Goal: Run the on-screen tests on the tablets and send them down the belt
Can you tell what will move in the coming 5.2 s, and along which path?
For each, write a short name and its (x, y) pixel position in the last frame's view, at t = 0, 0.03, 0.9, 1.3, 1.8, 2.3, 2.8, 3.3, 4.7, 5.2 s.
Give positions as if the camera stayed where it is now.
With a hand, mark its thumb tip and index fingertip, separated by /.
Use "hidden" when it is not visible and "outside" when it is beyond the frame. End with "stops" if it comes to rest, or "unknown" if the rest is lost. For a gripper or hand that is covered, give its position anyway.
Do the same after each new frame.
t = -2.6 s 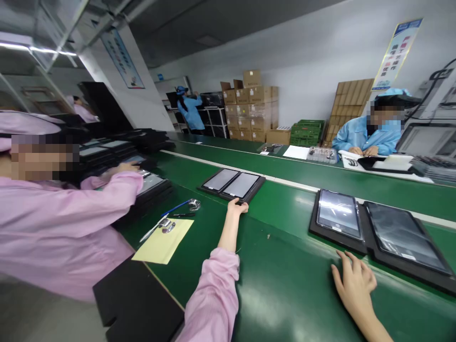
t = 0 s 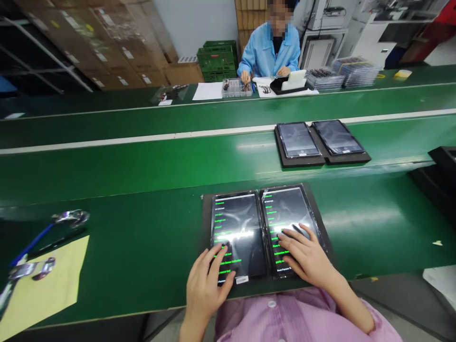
left hand: (229, 267)/(228, 248) (230, 268)/(228, 247) (236, 265)/(223, 235) (231, 254)/(229, 237) (227, 233)/(228, 226) (234, 224)/(240, 190) (258, 230)/(255, 210) (248, 217)/(243, 214) (257, 184)/(252, 194) (257, 191)/(259, 194)
right hand: (286, 253)/(278, 247) (286, 254)/(278, 247) (282, 246)/(280, 240) (289, 242)/(289, 243) (296, 187)/(297, 196) (301, 179)/(295, 183) (298, 183)/(289, 193) (304, 181)/(293, 193) (301, 180)/(290, 189) (299, 184)/(297, 189)

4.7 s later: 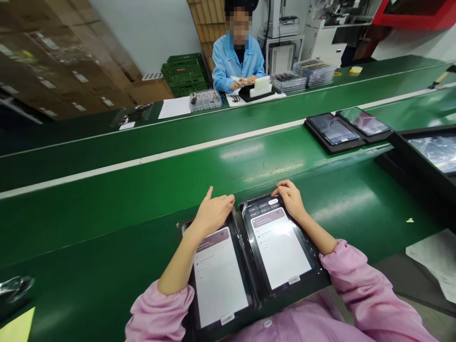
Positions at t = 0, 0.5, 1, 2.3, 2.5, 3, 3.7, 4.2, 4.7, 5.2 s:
left hand: (234, 200)/(232, 210) (235, 208)/(240, 208) (233, 213)/(239, 208) (224, 226)/(233, 192) (214, 209)/(229, 195) (235, 250)/(236, 207) (239, 259)/(242, 227) (227, 228)/(241, 222) (225, 226)/(241, 220) (228, 224)/(240, 219)
right hand: (279, 186)/(271, 196) (279, 190)/(279, 194) (292, 186)/(283, 188) (277, 219)/(269, 187) (286, 199)/(273, 183) (283, 233)/(268, 197) (289, 209)/(289, 206) (290, 209)/(290, 206) (291, 210)/(289, 205) (289, 206)/(286, 199)

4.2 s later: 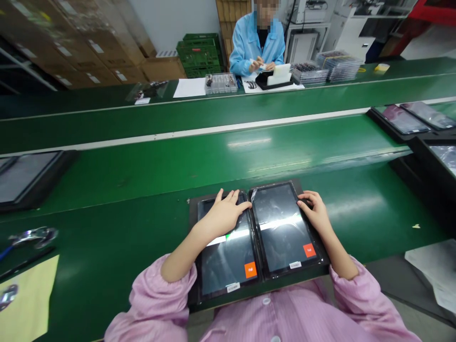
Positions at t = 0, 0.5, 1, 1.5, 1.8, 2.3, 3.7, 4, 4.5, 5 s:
left hand: (235, 210)/(248, 207) (233, 208)/(248, 205) (236, 207)/(247, 204) (213, 207)/(218, 199) (194, 212)/(199, 202) (200, 215)/(200, 204) unknown
right hand: (297, 200)/(297, 199) (298, 201)/(296, 196) (296, 198)/(294, 191) (289, 177)/(289, 182) (289, 177)/(290, 182) (289, 178)/(291, 183) (286, 179)/(285, 181) (292, 179)/(292, 179) (293, 175)/(295, 171) (272, 264)/(264, 249)

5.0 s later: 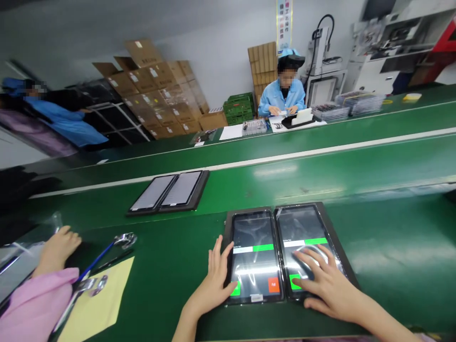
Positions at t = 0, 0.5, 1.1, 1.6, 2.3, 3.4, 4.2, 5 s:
black foam tray with two tablets: (279, 253) (279, 253) (279, 253) (280, 249) (278, 177) (326, 170) stops
black foam tray with two tablets: (167, 192) (167, 192) (167, 192) (167, 192) (167, 192) (206, 186) (213, 186) (268, 247)
left hand: (235, 277)/(230, 244) (276, 232)/(274, 216) (278, 237)/(275, 216) (321, 327)/(323, 320) (291, 221)/(296, 211) (229, 194)/(235, 195) (244, 193)/(242, 196) (306, 309)/(307, 309)
right hand: (304, 302)/(295, 282) (325, 214)/(321, 210) (320, 218)/(317, 213) (322, 217)/(323, 211) (318, 217)/(313, 214) (327, 207)/(330, 199) (327, 205)/(328, 198) (330, 207)/(329, 201)

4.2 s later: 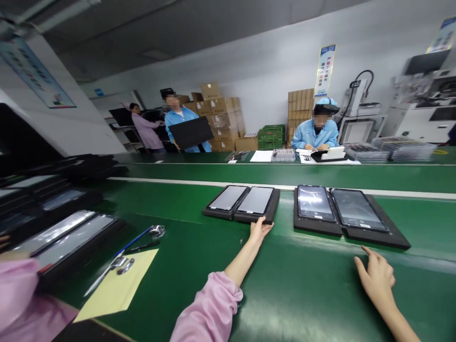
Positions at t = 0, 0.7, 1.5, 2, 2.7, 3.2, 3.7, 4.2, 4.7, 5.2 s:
black foam tray with two tablets: (241, 201) (286, 279) (295, 295) stops
left hand: (266, 215)/(263, 217) outside (253, 280)/(253, 241) (247, 294)/(254, 248) (248, 298)/(250, 241) (252, 269)/(247, 235) (252, 281)/(247, 237) (253, 275)/(245, 234) (265, 245)/(267, 246) (274, 257)/(272, 247)
right hand: (358, 255)/(360, 247) (362, 258)/(361, 251) (315, 332)/(305, 314) (328, 315)/(315, 318) (351, 307)/(327, 301) (332, 296)/(319, 296) (378, 271)/(354, 246) (369, 259)/(349, 244) (343, 251)/(327, 239) (340, 255)/(324, 260)

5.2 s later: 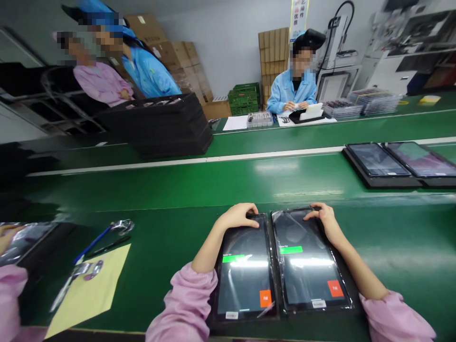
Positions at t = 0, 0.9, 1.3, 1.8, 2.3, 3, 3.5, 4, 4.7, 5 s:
left hand: (259, 224)/(257, 216) (257, 222)/(257, 216) (258, 215)/(256, 217) (258, 214)/(256, 217) (257, 235)/(257, 218) (260, 259)/(264, 218) (255, 249)/(263, 222) (254, 245)/(262, 227) (269, 209)/(263, 218) (267, 208)/(265, 215)
right hand: (318, 210)/(304, 216) (321, 211)/(306, 212) stops

